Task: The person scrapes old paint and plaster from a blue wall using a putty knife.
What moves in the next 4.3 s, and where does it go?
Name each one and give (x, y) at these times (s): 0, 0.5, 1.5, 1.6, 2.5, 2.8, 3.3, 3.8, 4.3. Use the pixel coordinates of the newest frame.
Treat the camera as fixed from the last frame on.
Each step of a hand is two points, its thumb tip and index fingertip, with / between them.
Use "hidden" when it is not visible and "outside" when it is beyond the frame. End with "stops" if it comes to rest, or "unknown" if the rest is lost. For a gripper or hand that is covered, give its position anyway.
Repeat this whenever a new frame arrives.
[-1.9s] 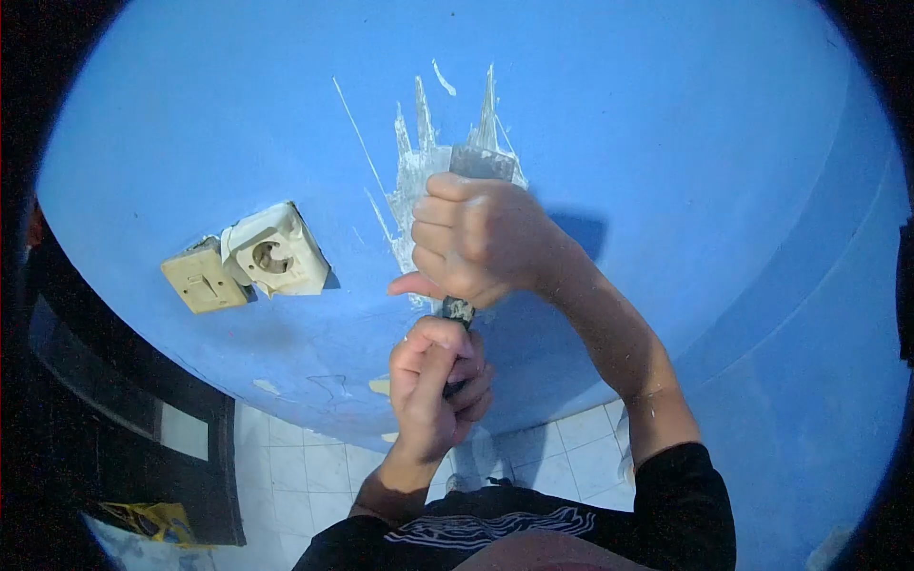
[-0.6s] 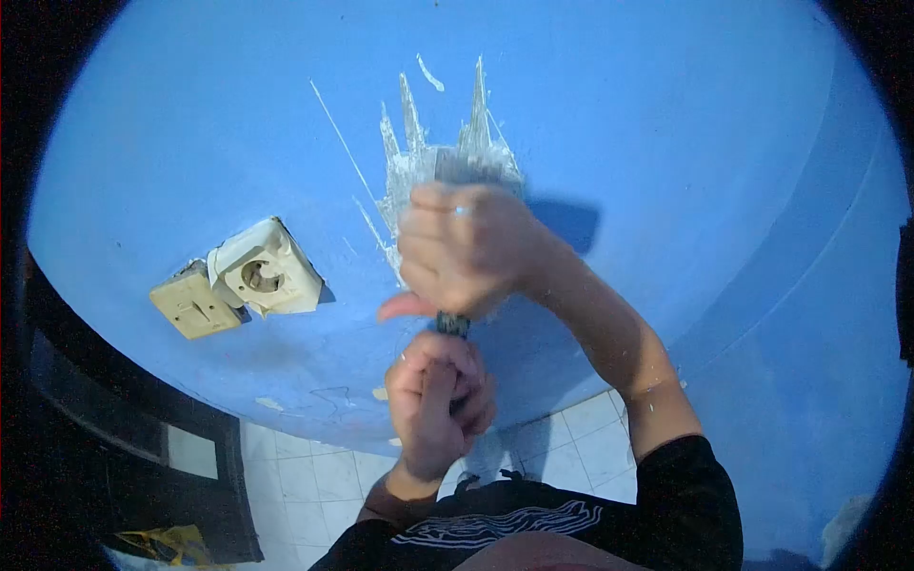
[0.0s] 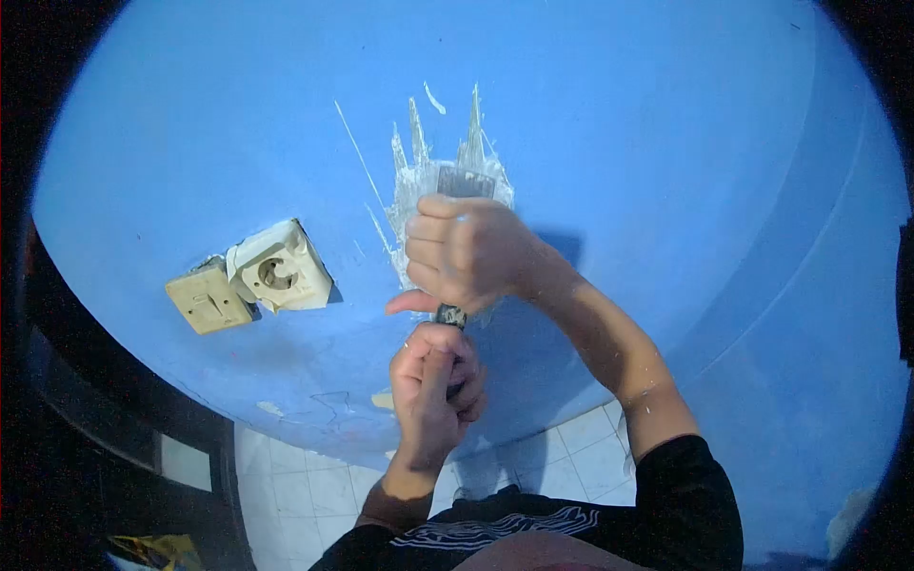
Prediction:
left hand: (439, 332)/(458, 349) (444, 328)/(471, 348) (448, 325)/(464, 339) (446, 329)/(463, 343) (451, 322)/(476, 306) (456, 326)/(482, 329) (457, 330)/(494, 341) (452, 325)/(485, 341) (453, 332)/(482, 355)

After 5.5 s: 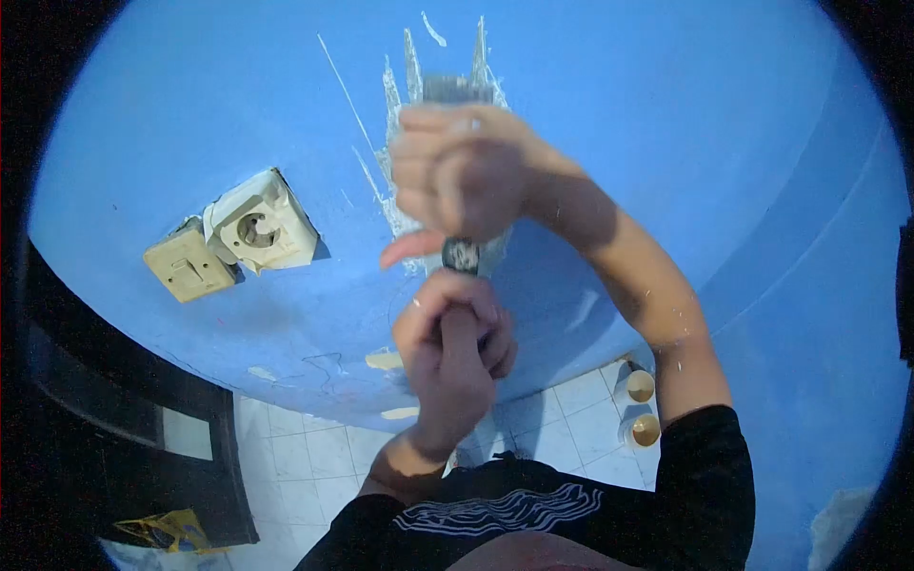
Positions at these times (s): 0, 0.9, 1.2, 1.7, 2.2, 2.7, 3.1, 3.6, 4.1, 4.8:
putty knife with black handle: (460, 230) (468, 226) (475, 227) (476, 231) (478, 246) (476, 235) (467, 221) (462, 234) (425, 242) (341, 293)
left hand: (462, 295)/(486, 320) (474, 281)/(495, 305) (482, 285)/(499, 308) (480, 294)/(502, 315) (489, 296)/(504, 319) (480, 281)/(499, 307) (471, 278)/(496, 306) (464, 283)/(486, 307) (428, 330)/(409, 272) (181, 339)/(275, 361)
right hand: (416, 264)/(459, 203) (426, 256)/(462, 202) (423, 253)/(463, 198) (426, 258)/(460, 201) (431, 256)/(468, 205) (431, 249)/(463, 196) (428, 239)/(456, 195) (422, 235)/(449, 194) (389, 240)/(411, 210) (441, 277)/(455, 242)

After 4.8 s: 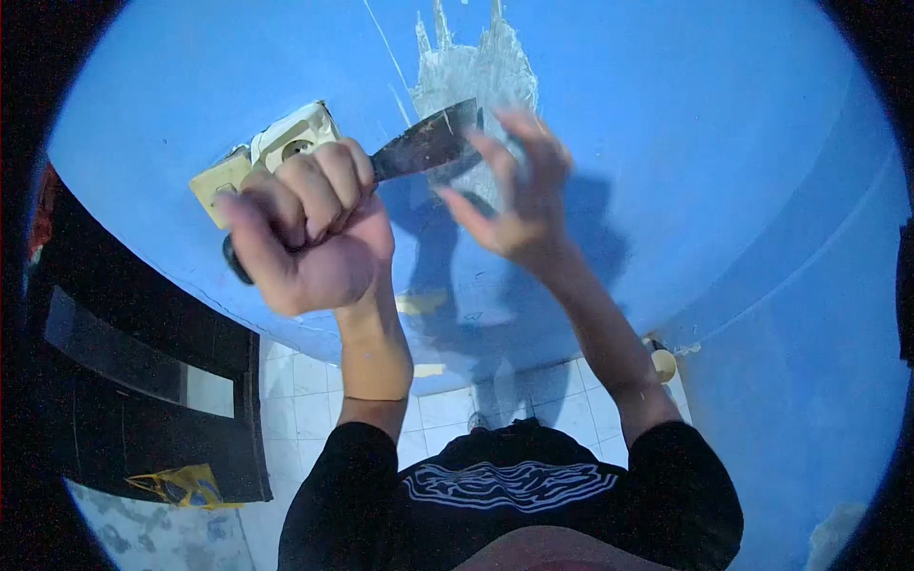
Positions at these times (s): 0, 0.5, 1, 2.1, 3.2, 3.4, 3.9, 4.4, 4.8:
putty knife with black handle: (371, 170) (470, 134) (451, 143) (413, 171) (432, 187) (466, 159) (475, 151) (467, 136) (440, 136)
left hand: (231, 196)/(307, 228) (371, 146)/(414, 178) (379, 182)/(413, 211) (301, 253)/(379, 256) (387, 288)/(432, 280) (424, 217)/(446, 239) (477, 159)/(479, 194) (408, 159)/(417, 222) (404, 190)/(431, 195)
right hand: (463, 200)/(475, 165) (581, 469)/(587, 465) (589, 389)/(593, 390) (588, 452)/(591, 459) (575, 456)/(578, 461) (578, 450)/(579, 452) (577, 449)/(576, 454) (568, 464)/(573, 464) (583, 434)/(581, 442)

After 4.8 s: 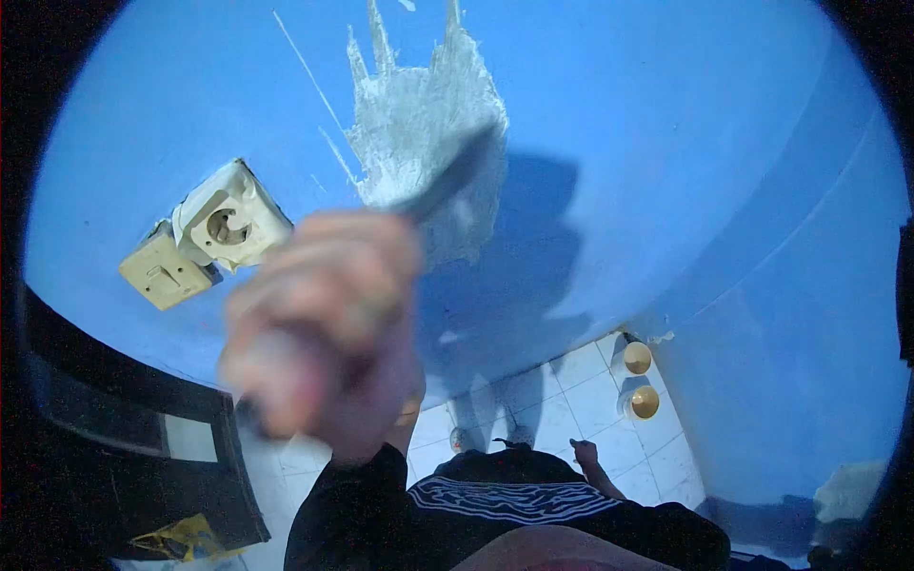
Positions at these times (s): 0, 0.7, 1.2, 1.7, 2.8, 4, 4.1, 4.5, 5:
putty knife with black handle: (388, 234) (344, 272) (435, 282) (464, 293) (516, 264) (516, 266) (520, 266) (516, 261) (516, 259)
left hand: (352, 344)/(388, 316) (277, 438)/(337, 400) (393, 444)/(420, 366) (389, 353)/(407, 305) outside (388, 565)/(383, 559) (363, 551)/(356, 560) outside unknown
right hand: (568, 440)/(567, 448) (562, 462)/(563, 462) (558, 375)/(567, 353) (527, 199)/(510, 205) (523, 169)/(505, 170) (519, 171)/(507, 194) (522, 167)/(513, 192) (517, 165)/(511, 168) (518, 166)/(510, 165)

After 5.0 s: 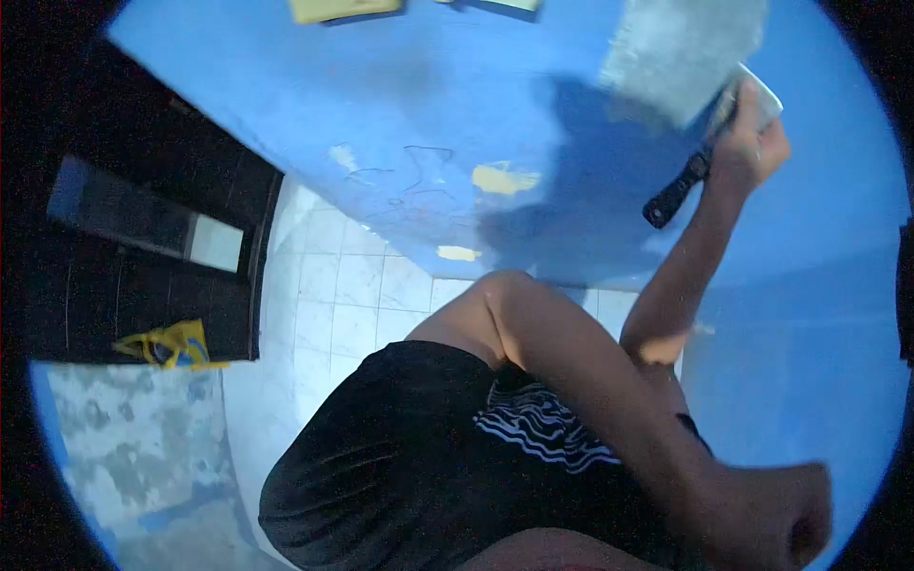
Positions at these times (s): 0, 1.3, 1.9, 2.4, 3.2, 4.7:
putty knife with black handle: (706, 153) (706, 147) (710, 147) (708, 151) (717, 129) (725, 130)
right hand: (748, 83)/(733, 79) (748, 75)/(724, 85) (753, 74)/(732, 96) (752, 70)/(731, 95) (766, 74)/(744, 93) (778, 72)/(760, 77)

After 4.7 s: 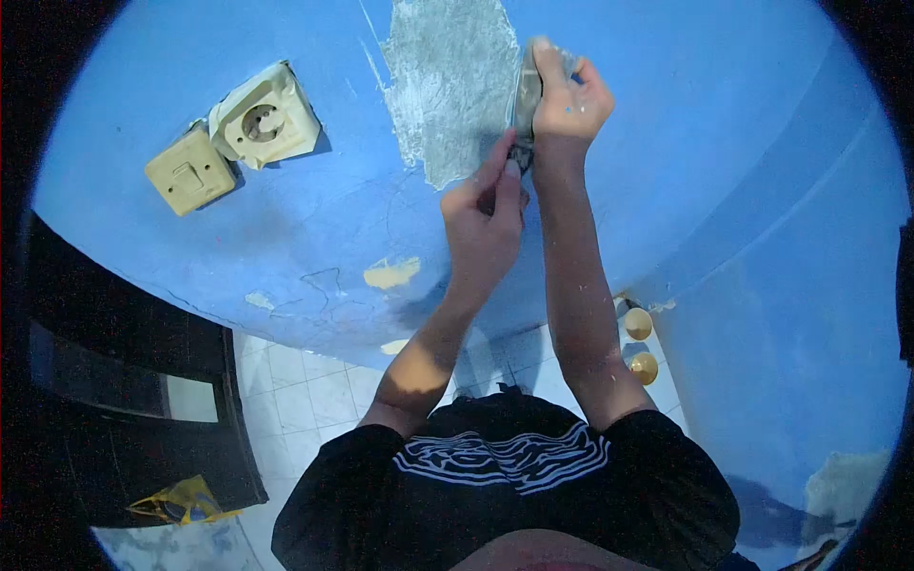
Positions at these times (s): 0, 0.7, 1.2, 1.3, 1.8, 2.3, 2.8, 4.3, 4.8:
putty knife with black handle: (523, 144) (469, 264) (459, 218) (444, 221) (464, 226) (452, 194) (474, 158) (553, 162) (522, 209)
left hand: (509, 172)/(509, 142) (464, 292)/(464, 269) (449, 244)/(436, 223) (435, 247)/(422, 228) (452, 242)/(453, 213) (442, 230)/(436, 190) (450, 182)/(448, 158) (541, 187)/(530, 170) (536, 240)/(510, 208)
right hand: (546, 55)/(538, 72) (574, 397)/(575, 387) (465, 223)/(445, 196) (452, 221)/(428, 198) (484, 193)/(471, 171) (491, 160)/(484, 143) (511, 146)/(511, 135) (586, 132)/(579, 122) (534, 153)/(517, 168)

